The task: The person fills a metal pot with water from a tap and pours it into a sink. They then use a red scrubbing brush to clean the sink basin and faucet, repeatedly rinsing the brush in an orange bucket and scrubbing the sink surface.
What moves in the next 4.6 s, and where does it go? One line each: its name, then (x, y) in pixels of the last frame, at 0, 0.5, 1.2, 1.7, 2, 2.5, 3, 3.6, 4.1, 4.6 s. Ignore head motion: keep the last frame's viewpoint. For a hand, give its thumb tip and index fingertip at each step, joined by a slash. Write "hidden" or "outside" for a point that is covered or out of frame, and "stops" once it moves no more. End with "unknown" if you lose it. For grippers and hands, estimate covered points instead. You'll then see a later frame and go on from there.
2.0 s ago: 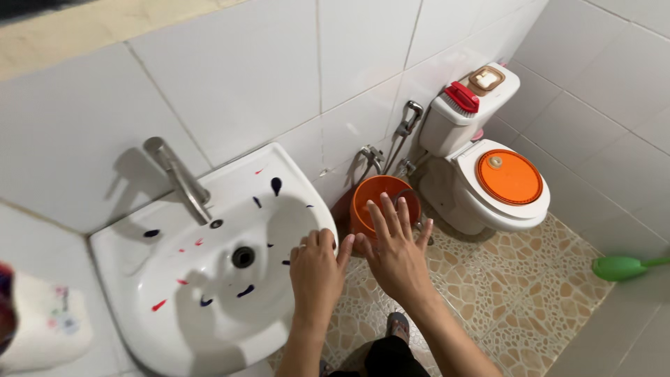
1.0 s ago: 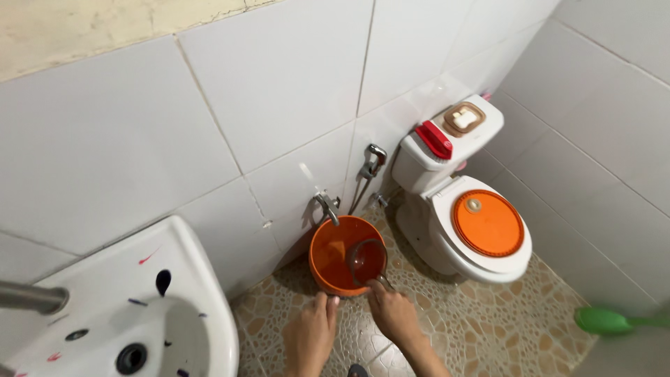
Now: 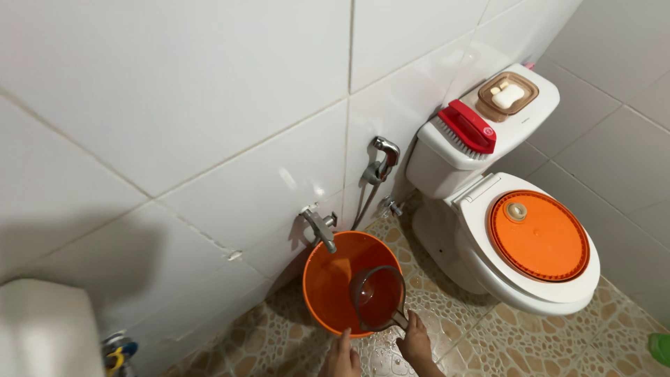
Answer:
translucent gray water dipper: (378, 297) (378, 302) (362, 283) (365, 289) (373, 303) (343, 308) outside outside outside hidden
left hand: (354, 347)/(347, 322) (362, 321)/(354, 301) (348, 321)/(341, 301) (344, 335)/(336, 315) (338, 340)/(330, 323) outside/(302, 358) outside outside outside outside
right hand: (395, 338)/(408, 303) (396, 344)/(405, 339) (393, 332)/(388, 308) (379, 331)/(380, 325) (391, 352)/(394, 350) (400, 375)/(397, 353) outside outside outside unknown

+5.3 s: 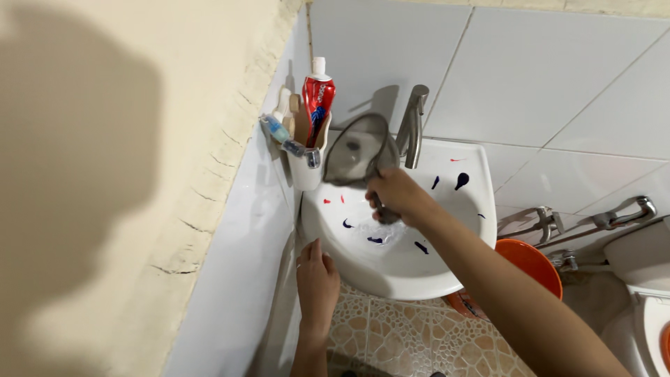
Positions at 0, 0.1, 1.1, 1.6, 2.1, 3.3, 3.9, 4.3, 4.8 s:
translucent gray water dipper: (359, 152) (359, 144) (404, 210) (498, 208) (519, 142) (591, 254) (642, 232) outside outside
left hand: (325, 254)/(317, 240) (325, 254)/(317, 240) (335, 255)/(331, 238) (392, 264)/(388, 245) (396, 265)/(390, 246) (573, 304)/(578, 309) (631, 279)/(637, 285) outside outside
right hand: (370, 185)/(371, 194) (366, 176)/(366, 184) (445, 270)/(440, 272) (526, 264)/(519, 257) (515, 210)/(525, 187) (611, 315)/(584, 317) outside outside outside

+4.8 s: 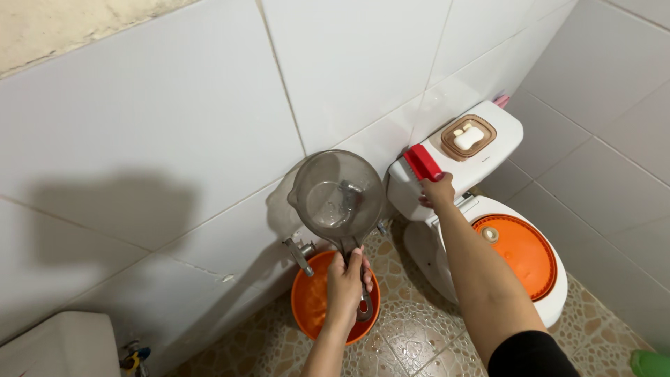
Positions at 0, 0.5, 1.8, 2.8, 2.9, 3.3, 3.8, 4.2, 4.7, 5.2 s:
translucent gray water dipper: (337, 197) (345, 197) (315, 304) (294, 316) (264, 331) outside outside outside outside outside
red scrubbing brush: (423, 164) (403, 226) (436, 330) (390, 319) (374, 330) outside outside outside outside outside
left hand: (358, 250)/(365, 253) (364, 251)/(370, 261) (324, 338)/(316, 335) (312, 362)/(309, 368) outside outside outside outside outside outside
right hand: (421, 181)/(439, 174) (419, 211)/(420, 211) (443, 324)/(445, 325) (400, 309)/(406, 296) (387, 315)/(394, 299) outside/(220, 364) outside outside outside outside

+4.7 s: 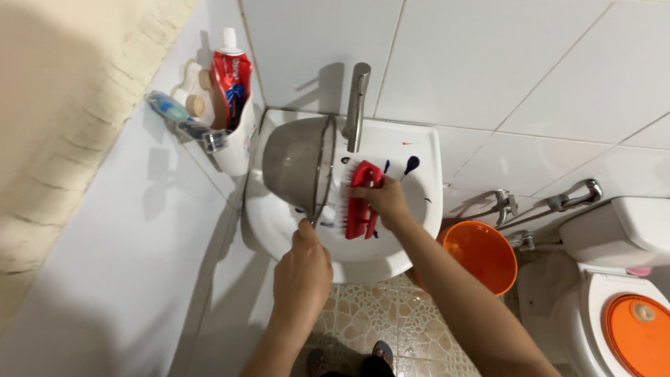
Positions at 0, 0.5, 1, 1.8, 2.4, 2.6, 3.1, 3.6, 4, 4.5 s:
translucent gray water dipper: (300, 164) (299, 165) (281, 202) (264, 240) (259, 251) (265, 264) (305, 122) (306, 90) (322, 94) (365, 110)
red scrubbing brush: (360, 199) (368, 209) (428, 169) (412, 155) (391, 149) (403, 151) (398, 149) (404, 142) (389, 142) (429, 187)
left hand: (321, 249)/(303, 228) (311, 249)/(301, 232) (316, 288)/(296, 275) (300, 286)/(289, 288) (305, 279)/(293, 280) (303, 273)/(291, 272) (331, 226)/(313, 213) (323, 193)/(305, 184) (314, 188)/(299, 172) (349, 201)/(349, 203)
right hand: (353, 192)/(363, 186) (356, 207)/(370, 179) (411, 171)/(433, 150) (394, 154)/(407, 146) (378, 147)/(392, 134) (390, 149)/(403, 139) (403, 164)/(397, 123) (401, 160)/(411, 120) (386, 161)/(391, 123) (435, 181)/(440, 175)

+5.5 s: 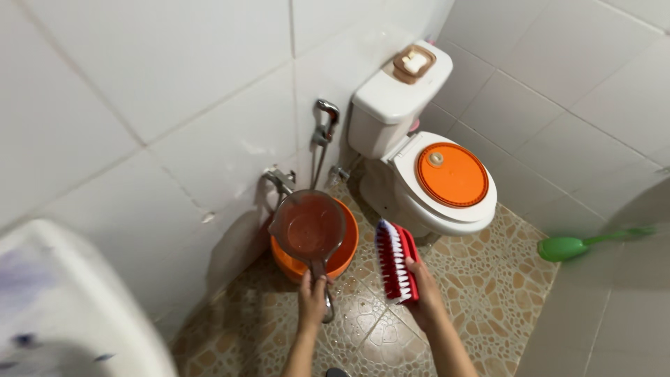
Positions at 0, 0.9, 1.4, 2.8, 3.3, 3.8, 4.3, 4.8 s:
translucent gray water dipper: (309, 227) (294, 262) stops
red scrubbing brush: (397, 262) (364, 273) (24, 338) outside (59, 272) (20, 273) outside outside
left hand: (323, 277)/(326, 274) (315, 295)/(308, 283) outside outside outside outside outside outside
right hand: (409, 260)/(403, 249) (376, 274)/(375, 247) (50, 371)/(9, 302) (26, 376)/outside (86, 303)/(43, 243) (46, 307)/(1, 243) outside outside

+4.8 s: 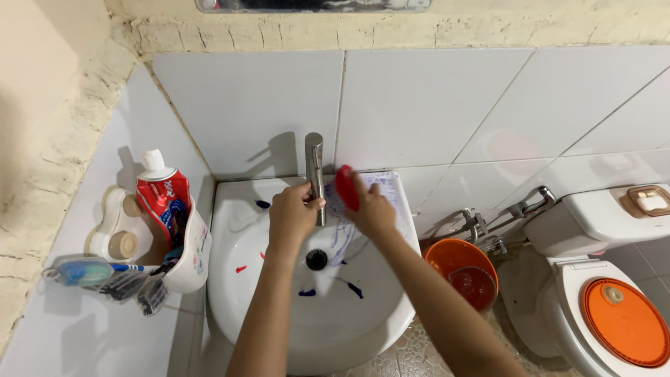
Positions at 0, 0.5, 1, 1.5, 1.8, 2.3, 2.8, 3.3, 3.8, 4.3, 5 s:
red scrubbing brush: (348, 188) (399, 197) (405, 250) (401, 199) (394, 194) (382, 305) (380, 233) (372, 234) (355, 235) (353, 228) (339, 209)
right hand: (344, 214)/(352, 172) (397, 220)/(402, 180) (408, 277)/(403, 233) (404, 222)/(403, 183) (398, 216)/(397, 176) (393, 339)/(375, 289) (399, 256)/(370, 229) (391, 253)/(358, 234) (374, 251)/(342, 234) (365, 250)/(350, 213) (349, 234)/(344, 189)

